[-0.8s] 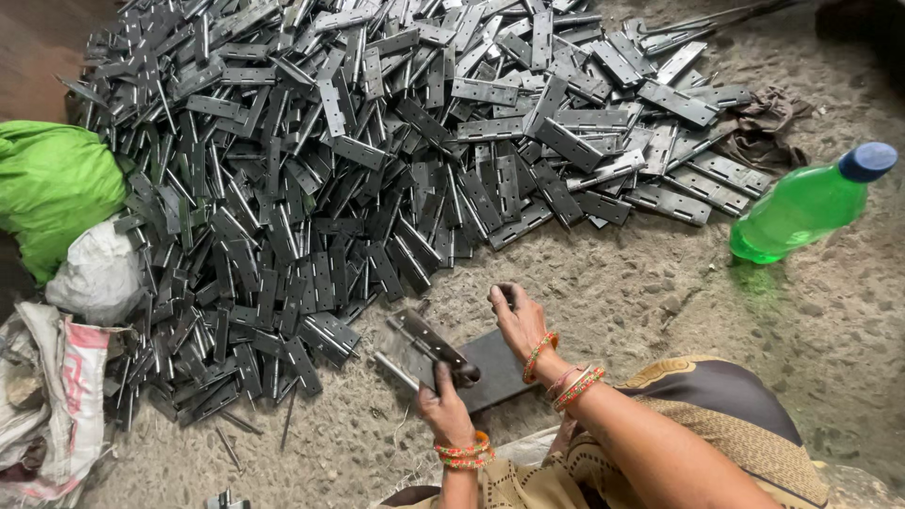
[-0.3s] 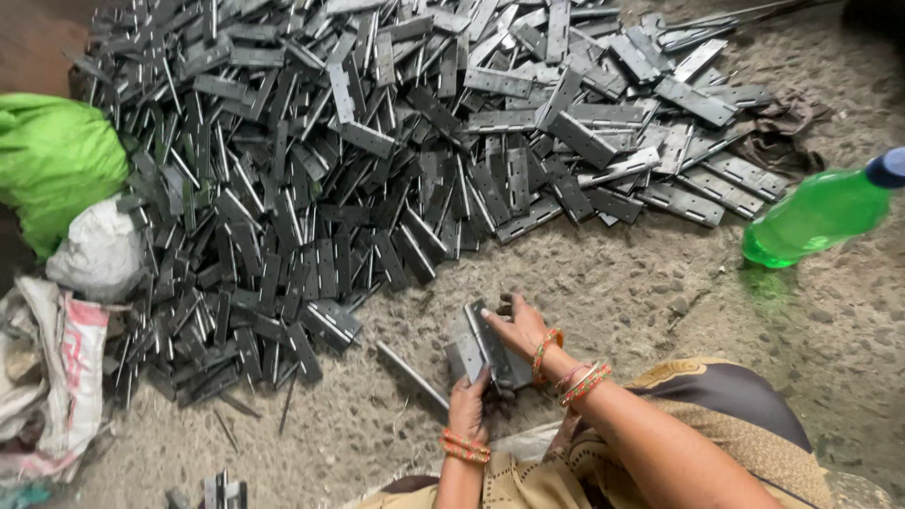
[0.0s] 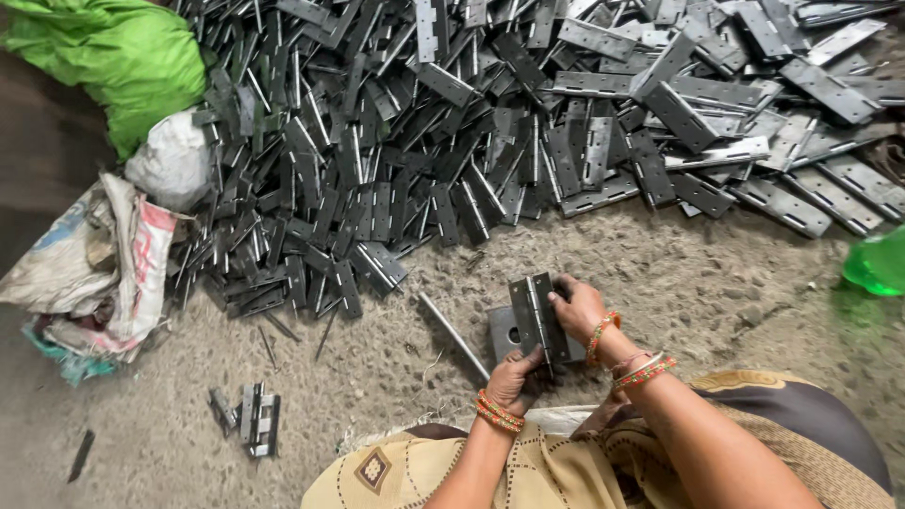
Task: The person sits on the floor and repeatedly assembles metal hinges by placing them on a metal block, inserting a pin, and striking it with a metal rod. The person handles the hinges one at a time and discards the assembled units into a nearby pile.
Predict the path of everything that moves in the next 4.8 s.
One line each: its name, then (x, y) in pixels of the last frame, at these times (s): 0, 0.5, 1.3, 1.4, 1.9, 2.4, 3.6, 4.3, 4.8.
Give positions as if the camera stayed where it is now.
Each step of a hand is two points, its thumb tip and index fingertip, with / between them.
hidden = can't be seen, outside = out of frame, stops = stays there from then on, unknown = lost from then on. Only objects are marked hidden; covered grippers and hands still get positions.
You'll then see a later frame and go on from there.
dark steel hinge: (539, 320) (561, 327) (562, 326) (562, 324) (561, 323) (565, 326) (564, 328) (568, 336) (568, 336)
dark steel hinge: (445, 215) (445, 215) (450, 217) (460, 237) (397, 250) (498, 308) (487, 300) (551, 297) (538, 307)
left hand: (540, 347)/(544, 345) (486, 273)/(483, 277) (468, 245)/(460, 244) (470, 251)/(468, 253) (435, 275)/(417, 264) (499, 327)/(488, 324) (496, 329)/(481, 319) (554, 322)/(540, 318) (531, 326)/(532, 313)
right hand: (552, 295)/(555, 281) (571, 313)/(580, 288) (560, 309)/(572, 281) (558, 309)/(571, 283) (550, 300)/(556, 276) (551, 300)/(554, 275) (546, 299)/(550, 276) (531, 291)/(558, 274) (538, 295)/(544, 282)

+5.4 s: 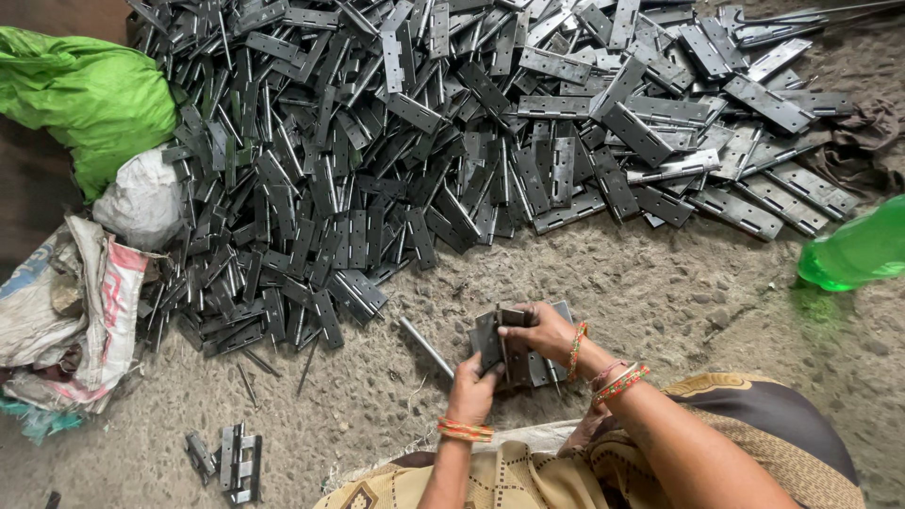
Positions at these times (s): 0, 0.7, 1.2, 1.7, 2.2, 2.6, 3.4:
dark steel hinge: (549, 353) (546, 345) (549, 335) (550, 331) (565, 335) (543, 346) (482, 339)
dark steel hinge: (502, 345) (504, 352) (533, 334) (532, 333) (551, 333) (538, 341) hidden
left hand: (503, 368)/(507, 351) (509, 370)/(500, 373) (557, 370)/(538, 349) (559, 373)/(544, 350) (488, 401)/(476, 384) (431, 377)/(433, 370) (381, 339)/(396, 335)
right hand: (499, 335)/(500, 332) (532, 324)/(547, 298) (548, 328)/(554, 300) (549, 325)/(554, 300) (566, 327)/(568, 303) (555, 345)/(554, 321) (455, 272)/(457, 258)

